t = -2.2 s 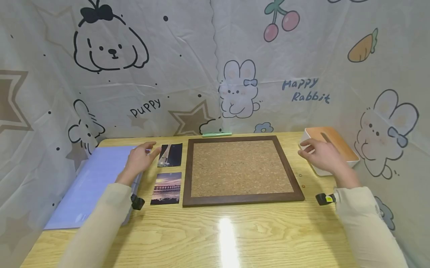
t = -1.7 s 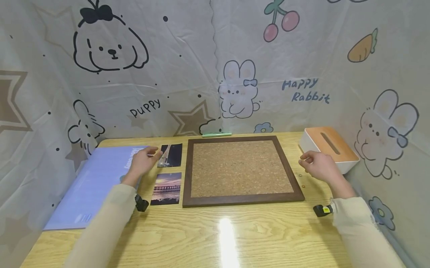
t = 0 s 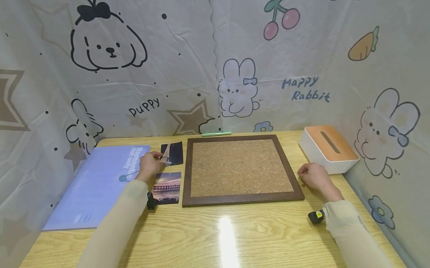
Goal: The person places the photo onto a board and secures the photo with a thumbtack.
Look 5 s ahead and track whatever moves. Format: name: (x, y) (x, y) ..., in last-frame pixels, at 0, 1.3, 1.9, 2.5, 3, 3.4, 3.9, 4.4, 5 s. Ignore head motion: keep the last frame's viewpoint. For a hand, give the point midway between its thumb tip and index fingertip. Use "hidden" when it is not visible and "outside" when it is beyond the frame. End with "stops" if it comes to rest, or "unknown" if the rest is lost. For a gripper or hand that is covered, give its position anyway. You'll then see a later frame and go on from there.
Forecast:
dark night photo of a tower: (171, 154) (171, 155) (176, 153) (191, 156) (204, 165) (212, 172) (215, 173) stops
blue thumbtack: (299, 174) (297, 174) (290, 165) (277, 157) (261, 157) (249, 156) (232, 157) (220, 160) (215, 161)
left hand: (164, 158) (164, 158) (168, 157) (181, 160) (194, 167) (202, 174) (206, 177) stops
right hand: (297, 174) (297, 172) (290, 163) (275, 155) (260, 156) (248, 156) (231, 158) (220, 159) (215, 160)

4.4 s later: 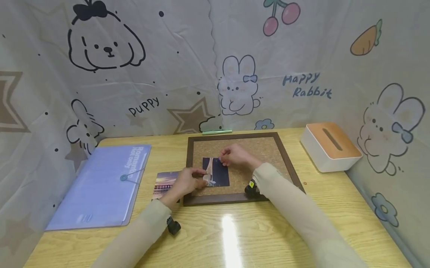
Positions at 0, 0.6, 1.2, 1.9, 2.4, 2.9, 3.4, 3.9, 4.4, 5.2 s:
left hand: (207, 176) (208, 176) (207, 177) (207, 178) (202, 174) (185, 170) (165, 175) (159, 184) (161, 185) (162, 187)
right hand: (220, 158) (216, 159) (215, 159) (216, 159) (227, 157) (242, 153) (259, 155) (275, 159) (291, 168) (301, 180)

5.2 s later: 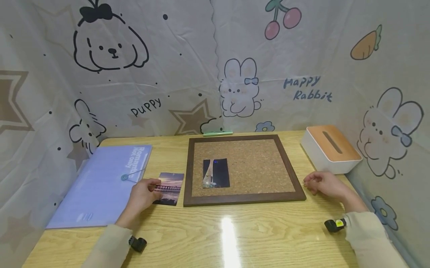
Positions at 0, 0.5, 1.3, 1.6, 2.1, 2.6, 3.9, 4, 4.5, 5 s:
purple sunset bridge photo: (169, 189) (168, 189) (166, 176) (176, 172) (201, 169) (220, 169) (250, 173) (252, 174) stops
small brownish thumbtack: (305, 185) (304, 184) (302, 177) (298, 172) (293, 164) (285, 158) (262, 158) (260, 159) (255, 162) (253, 162)
left hand: (163, 187) (161, 189) (158, 174) (168, 170) (193, 165) (212, 164) (241, 171) (242, 172) (245, 174) (245, 174)
right hand: (301, 182) (302, 184) (299, 175) (297, 170) (291, 162) (283, 157) (260, 156) (259, 158) (253, 161) (252, 162)

